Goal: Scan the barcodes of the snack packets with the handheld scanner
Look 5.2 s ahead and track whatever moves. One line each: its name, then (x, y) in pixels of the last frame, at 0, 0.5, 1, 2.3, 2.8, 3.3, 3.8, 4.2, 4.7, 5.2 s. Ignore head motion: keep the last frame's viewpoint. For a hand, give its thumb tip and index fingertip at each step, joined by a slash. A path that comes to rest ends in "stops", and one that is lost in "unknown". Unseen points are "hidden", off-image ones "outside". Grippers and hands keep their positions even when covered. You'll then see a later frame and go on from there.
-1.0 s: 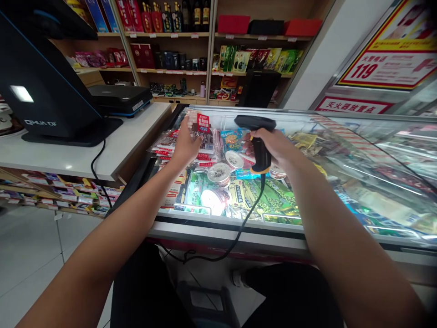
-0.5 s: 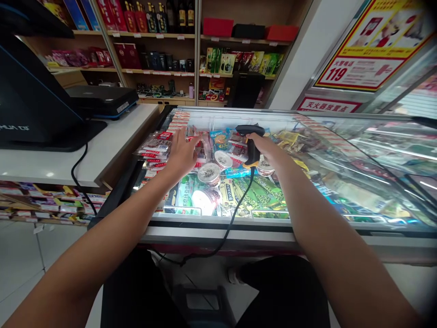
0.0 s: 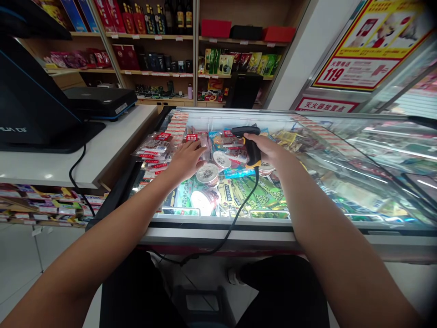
black and yellow barcode scanner: (250, 143) (247, 144) (235, 145) (251, 139) (252, 145) (245, 144) (246, 130) (233, 148) (232, 145) (242, 141)
clear snack packet with red label: (230, 143) (220, 144) (213, 140) (190, 142) (196, 145) (191, 147) (191, 147) (191, 147) (191, 147) hidden
clear snack packet with red label: hidden hidden hidden (238, 148) (234, 153) (229, 149) (223, 135) (185, 116) (189, 117) (193, 144)
left hand: (205, 162)/(206, 148) (226, 174)/(222, 155) (225, 168)/(223, 151) (185, 139)/(176, 118) (209, 159)/(207, 149) (226, 181)/(228, 169) (215, 141)/(212, 136) (182, 126)/(183, 125) (186, 128)/(186, 126) (203, 146)/(201, 132)
right hand: (242, 134)/(240, 138) (240, 133)/(237, 138) (229, 135)/(228, 139) (241, 135)/(244, 138) (243, 142)/(247, 143) (238, 137)/(239, 138) (243, 117)/(237, 124) (222, 143)/(226, 148) (223, 141)/(226, 143) (234, 138)/(231, 140)

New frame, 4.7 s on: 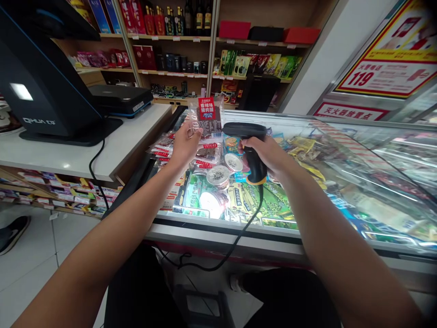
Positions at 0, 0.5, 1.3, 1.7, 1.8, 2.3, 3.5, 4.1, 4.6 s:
black and yellow barcode scanner: (251, 149) (260, 145) (242, 149) (251, 159) (251, 159) (251, 159) (227, 150) (219, 147) (230, 158)
clear snack packet with red label: (208, 118) (210, 145) stops
clear snack packet with red label: hidden (236, 147) (232, 152) (232, 152) (232, 152) (232, 152) hidden (231, 152) (248, 129)
left hand: (202, 129)/(202, 126) (218, 148)/(217, 134) (217, 157)/(219, 145) (206, 127)/(179, 89) (206, 131)/(182, 91) (149, 100)/(190, 124) (232, 142)/(233, 156) (223, 131)/(223, 148) (238, 146)/(231, 162)
right hand: (240, 144)/(243, 146) (250, 142)/(247, 143) (231, 155)/(255, 134) (239, 137)/(261, 98) (237, 140)/(252, 107) (335, 93)/(290, 137) (222, 142)/(229, 155) (224, 161)/(239, 150) (254, 132)/(248, 131)

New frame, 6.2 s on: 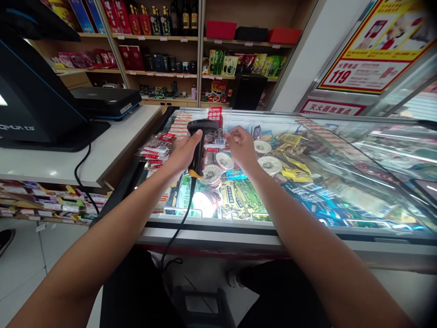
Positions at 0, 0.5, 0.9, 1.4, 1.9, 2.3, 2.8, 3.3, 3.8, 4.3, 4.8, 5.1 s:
black and yellow barcode scanner: (200, 144) (209, 153) (195, 138) (190, 136) (194, 140) (195, 140) (205, 151) (206, 151) (193, 139) (194, 140) (200, 147) (200, 147)
clear snack packet with red label: hidden hidden hidden hidden hidden hidden hidden hidden hidden (208, 154) (214, 140) (214, 140)
clear snack packet with red label: hidden hidden (203, 147) (203, 147) (206, 146) (209, 144) (223, 129) (223, 131) (233, 141) (238, 143) hidden hidden
clear snack packet with red label: (215, 127) (226, 126) (237, 142) (238, 143) (238, 143) (238, 143) hidden hidden hidden hidden hidden hidden
left hand: (205, 124)/(206, 143) (214, 134)/(213, 156) (194, 114)/(202, 139) (188, 113)/(196, 139) (194, 118)/(201, 142) (195, 120)/(199, 144) (211, 131)/(210, 153) (212, 134)/(210, 154) (193, 116)/(201, 137) (192, 114)/(201, 138) (198, 122)/(210, 143) (199, 122)/(208, 145)
right hand: (225, 134)/(228, 139) (230, 130)/(237, 137) (249, 140)/(251, 143) (201, 152)/(208, 156) (200, 151)/(207, 144) (206, 149)/(208, 149) (231, 136)/(233, 135) (233, 137)/(233, 136) (228, 136)/(226, 133) (213, 146)/(212, 145) (223, 140)/(223, 137) (224, 140)/(222, 137)

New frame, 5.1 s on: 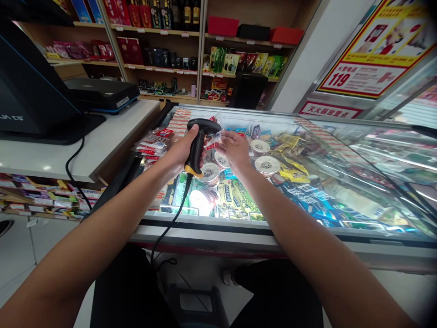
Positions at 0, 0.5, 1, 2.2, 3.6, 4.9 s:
black and yellow barcode scanner: (199, 143) (187, 131) (190, 132) (200, 145) (187, 133) (195, 142)
clear snack packet with red label: (213, 137) (232, 136) (228, 138) (228, 138) (228, 138) hidden
clear snack packet with red label: hidden (201, 144) (202, 145) (216, 132) (240, 141) hidden
clear snack packet with red label: hidden hidden hidden hidden (202, 143) (216, 135)
left hand: (198, 117)/(207, 141) (183, 105)/(198, 128) (185, 109)/(200, 125) (201, 121)/(205, 145) (183, 114)/(195, 131) (191, 119)/(208, 137)
right hand: (223, 138)/(222, 135) (243, 133)/(243, 129) (189, 157)/(202, 153) (215, 143)/(219, 135) (196, 160)/(204, 153) (219, 140)/(221, 132)

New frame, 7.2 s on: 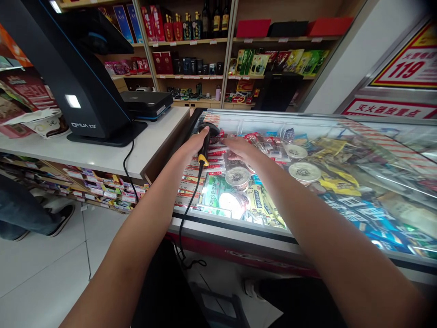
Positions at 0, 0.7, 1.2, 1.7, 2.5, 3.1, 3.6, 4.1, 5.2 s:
black and yellow barcode scanner: hidden hidden hidden (231, 148) (219, 139) (211, 133) (218, 141) (219, 141) (213, 135)
clear snack packet with red label: (217, 143) (220, 143) (224, 128) (243, 125) (273, 145) (279, 148) (279, 148) (279, 148) hidden
clear snack packet with red label: hidden hidden hidden hidden (229, 142) (224, 143) (231, 145) (233, 143) (266, 141)
right hand: (221, 138)/(224, 143) (230, 138)/(233, 152) (234, 142)/(236, 137) (251, 137)/(254, 134) (292, 134)/(293, 128) (224, 154)/(228, 147) (236, 147)/(235, 140) (239, 143)/(239, 136) (230, 152)/(230, 162)

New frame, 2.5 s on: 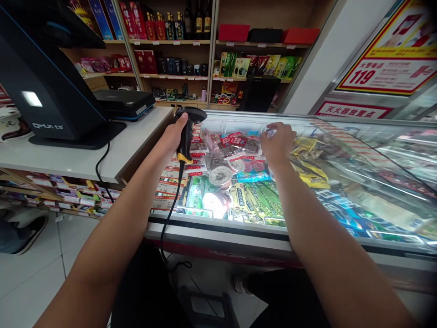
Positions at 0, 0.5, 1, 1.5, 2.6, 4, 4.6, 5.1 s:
black and yellow barcode scanner: (196, 139) (188, 133) (196, 141) (197, 141) (190, 135) (193, 144) (187, 133) (187, 132)
clear snack packet with red label: (210, 142) (205, 143) (211, 145) (213, 143) (243, 140) (243, 140) hidden hidden
clear snack packet with red label: hidden hidden hidden hidden (206, 147) (208, 146) (246, 136) (244, 137)
right hand: (268, 133)/(269, 127) (205, 154)/(210, 147) (215, 146)/(215, 139) (218, 143)/(218, 136) (209, 152)/(210, 162) (217, 147)/(217, 150) (268, 131)/(269, 135) (211, 146)/(216, 159)

